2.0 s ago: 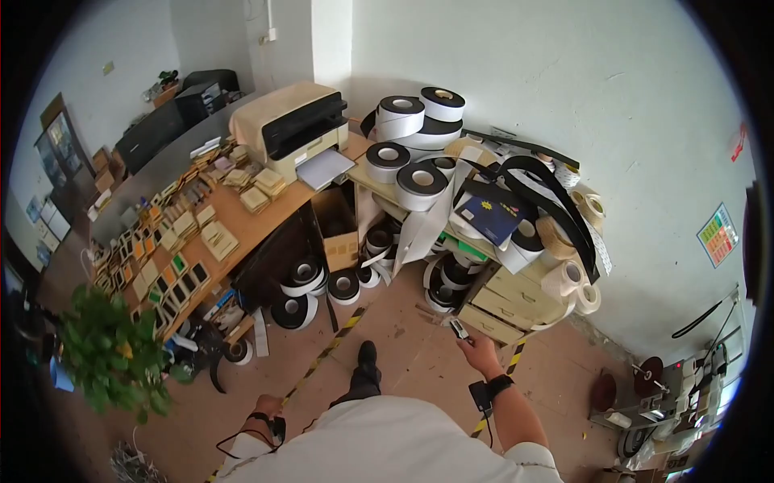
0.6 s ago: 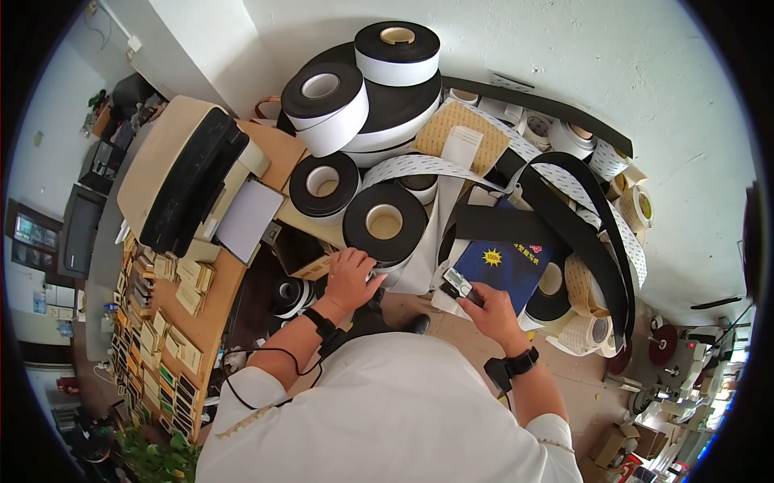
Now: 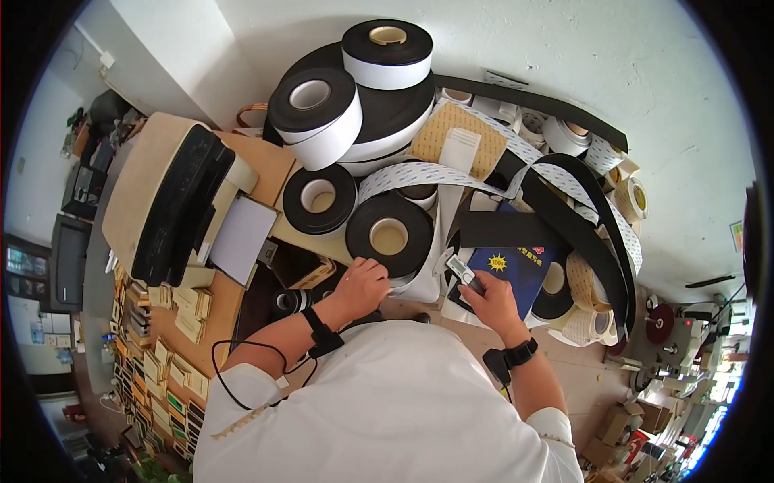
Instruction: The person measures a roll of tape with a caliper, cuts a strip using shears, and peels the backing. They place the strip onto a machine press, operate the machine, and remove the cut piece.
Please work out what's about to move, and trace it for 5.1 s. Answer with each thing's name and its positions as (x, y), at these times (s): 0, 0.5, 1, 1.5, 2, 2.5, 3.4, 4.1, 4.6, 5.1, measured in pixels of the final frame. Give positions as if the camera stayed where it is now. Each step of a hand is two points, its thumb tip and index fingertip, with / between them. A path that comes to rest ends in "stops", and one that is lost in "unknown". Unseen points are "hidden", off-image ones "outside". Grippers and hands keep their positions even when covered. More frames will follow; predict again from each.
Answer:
digital caliper: (462, 270) (463, 268) (458, 268) (458, 256) (456, 254) (457, 254) (458, 259) (450, 253) (455, 255) (458, 249)
left hand: (387, 290)/(385, 286) (412, 292)/(413, 284) (413, 285)/(416, 281) (413, 280)/(421, 276) (413, 282)/(420, 277) (414, 285)/(420, 278) (413, 284)/(424, 274) (412, 285)/(417, 273) (401, 289)/(406, 276) (402, 289)/(408, 274)
right hand: (463, 290)/(469, 277) (462, 282)/(474, 260) (469, 284)/(470, 257) (470, 272)/(473, 249) (467, 270)/(471, 251) (461, 270)/(472, 249) (473, 272)/(471, 249) (465, 266)/(468, 250) (458, 270)/(470, 247) (459, 262)/(472, 245)

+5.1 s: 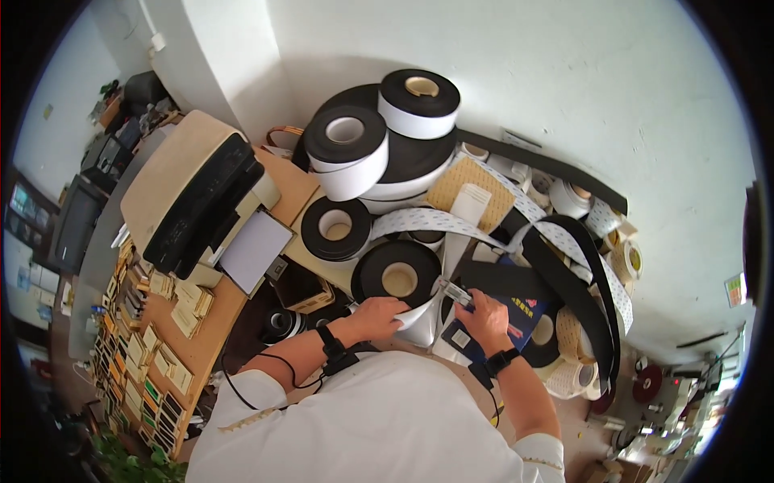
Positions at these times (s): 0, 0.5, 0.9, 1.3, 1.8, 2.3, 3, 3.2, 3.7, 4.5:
digital caliper: (458, 295) (494, 296) (478, 289) (445, 216) (413, 179) (413, 177) (435, 177) (459, 176) (498, 255) (363, 83)
black foam tape strip with white backing: hidden (305, 147) (305, 147) (305, 147) (305, 147) (305, 147) (305, 147) (305, 147) (310, 137) (316, 98)
left hand: (400, 324)/(408, 312) (356, 226)/(353, 214) (341, 195)/(334, 188) (374, 215)/(370, 205) (365, 208)/(367, 192) (357, 206)/(357, 192) (328, 197)/(336, 205) (325, 171)/(334, 176) (306, 156)/(309, 161) (317, 109)/(317, 108)
right hand: (457, 307)/(471, 293) (488, 307)/(499, 294) (473, 301)/(486, 286) (441, 232)/(455, 208) (426, 197)/(424, 169) (423, 194)/(426, 170) (434, 191)/(447, 168) (453, 189)/(466, 169) (492, 264)/(502, 252) (372, 98)/(376, 74)

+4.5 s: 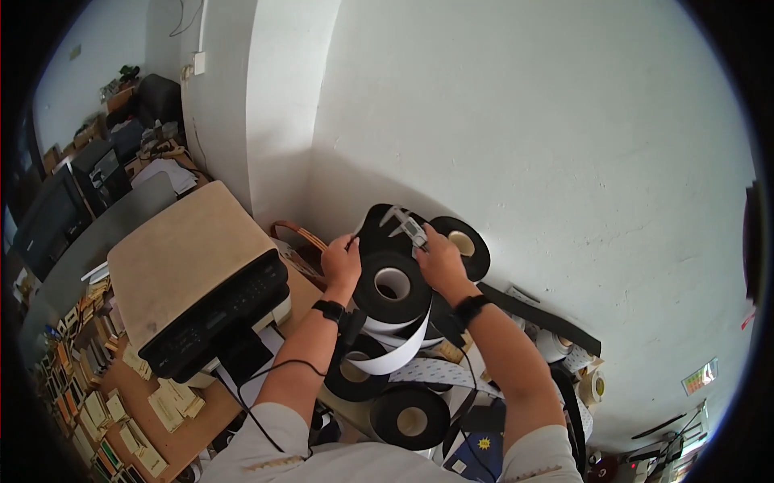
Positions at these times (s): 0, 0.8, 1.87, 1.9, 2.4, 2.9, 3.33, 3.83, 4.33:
digital caliper: (412, 231) (368, 220) (376, 221) (376, 221) (374, 220) (373, 219) (398, 205) (458, 272) (454, 302)
black foam tape strip with white backing: (360, 231) (341, 233) (349, 236) (350, 236) (347, 239) (346, 240) (350, 241) (324, 263) (324, 263)
left hand: (354, 239)/(352, 236) (341, 233)/(338, 229) (342, 244)/(340, 237) (342, 244)/(340, 237) (344, 239)/(340, 232) (345, 240)/(339, 234) (345, 249)/(339, 242) (405, 351)/(399, 340) (420, 338)/(422, 322)
right hand: (419, 250)/(427, 225) (374, 233)/(390, 230) (381, 233)/(387, 215) (382, 233)/(387, 213) (384, 232)/(389, 213) (382, 230)/(390, 216) (393, 217)/(410, 214) (457, 287)/(467, 272) (467, 317)/(466, 295)

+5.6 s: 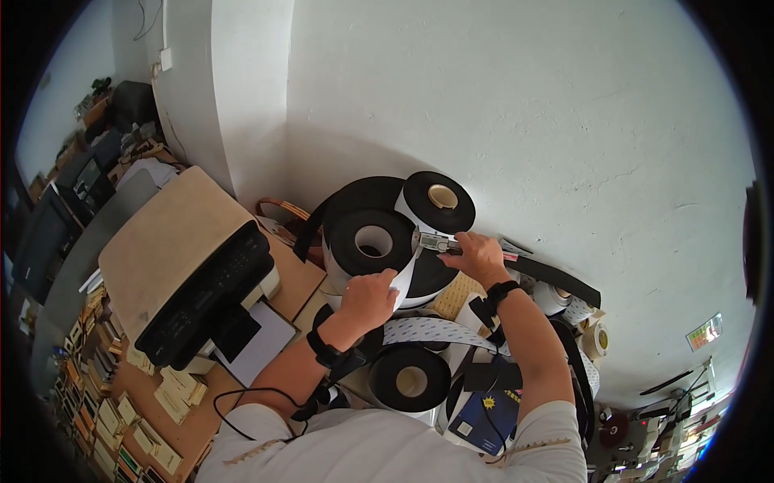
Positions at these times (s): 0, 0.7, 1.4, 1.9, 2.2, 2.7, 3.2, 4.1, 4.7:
digital caliper: (435, 243) (489, 350) (508, 404) (513, 409) (513, 409) (513, 409) hidden hidden hidden
black foam tape roll with white core: (370, 249) (358, 244) (367, 246) (364, 246) (484, 311) (482, 449) outside hidden hidden
left hand: (396, 292)/(393, 274) (398, 324)/(395, 308) (405, 275)/(390, 240) (389, 257)/(374, 223) (495, 343)/(482, 304) (495, 475)/(498, 441) outside unknown
right hand: (444, 252)/(458, 244) (478, 363)/(486, 365) (489, 417)/(502, 412) (502, 454)/(506, 450) (495, 474)/(495, 472) outside/(488, 470) outside unknown

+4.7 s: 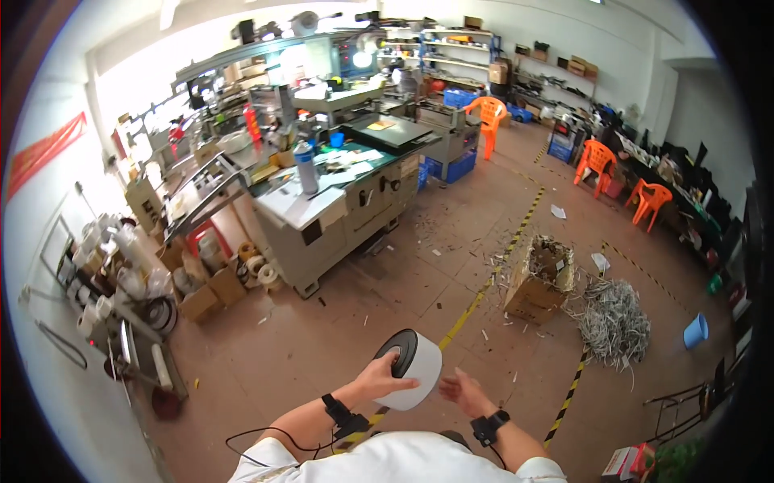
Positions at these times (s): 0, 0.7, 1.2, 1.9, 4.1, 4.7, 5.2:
black foam tape roll with white core: (408, 368) (347, 159) (341, 171) (336, 170) hidden hidden hidden
left hand: (418, 383)/(402, 357) (372, 161)/(357, 151) (366, 173)/(351, 159) (427, 255)/(416, 266) unknown
right hand: (457, 372)/(443, 380) (515, 301)/(515, 308) (487, 213)/(489, 219) (413, 136)/(406, 133) unknown

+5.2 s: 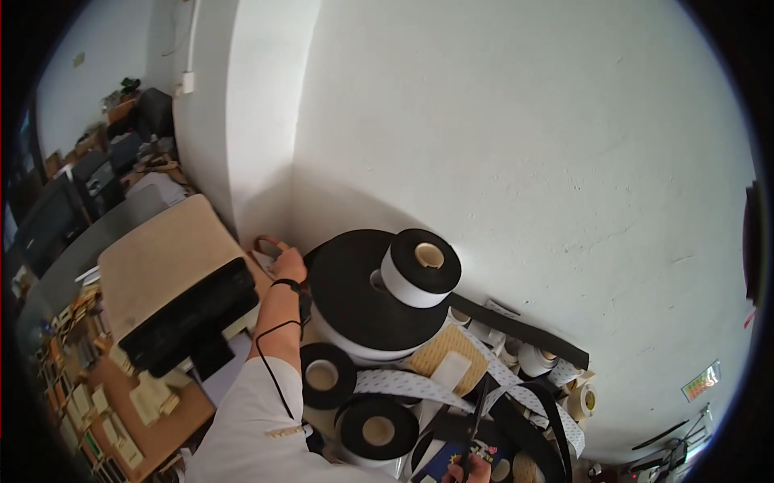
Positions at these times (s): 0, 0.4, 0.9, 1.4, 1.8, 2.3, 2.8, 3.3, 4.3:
black shears: (474, 432) (471, 416) (407, 334) (390, 320) (438, 288) (471, 292) (520, 349) (517, 352) (442, 294)
black foam tape strip with white backing: (312, 254) (338, 228) (363, 209) (369, 195) (378, 192) (338, 232) hidden hidden (399, 205)
left hand: (297, 263)/(293, 258) (302, 241)/(297, 243) (322, 190)/(318, 191) (326, 155)/(317, 156) (308, 162)/(303, 167) (334, 221)/(329, 217) (313, 254)/(312, 250) (305, 275)/(302, 279) (346, 213)/(360, 201)
right hand: (458, 458)/(457, 466) (462, 439)/(455, 443) (397, 365)/(401, 363) (384, 347)/(388, 349) (437, 311)/(437, 321) (475, 318)/(474, 330) (520, 376)/(515, 384) (517, 381)/(512, 389) (455, 313)/(432, 328)

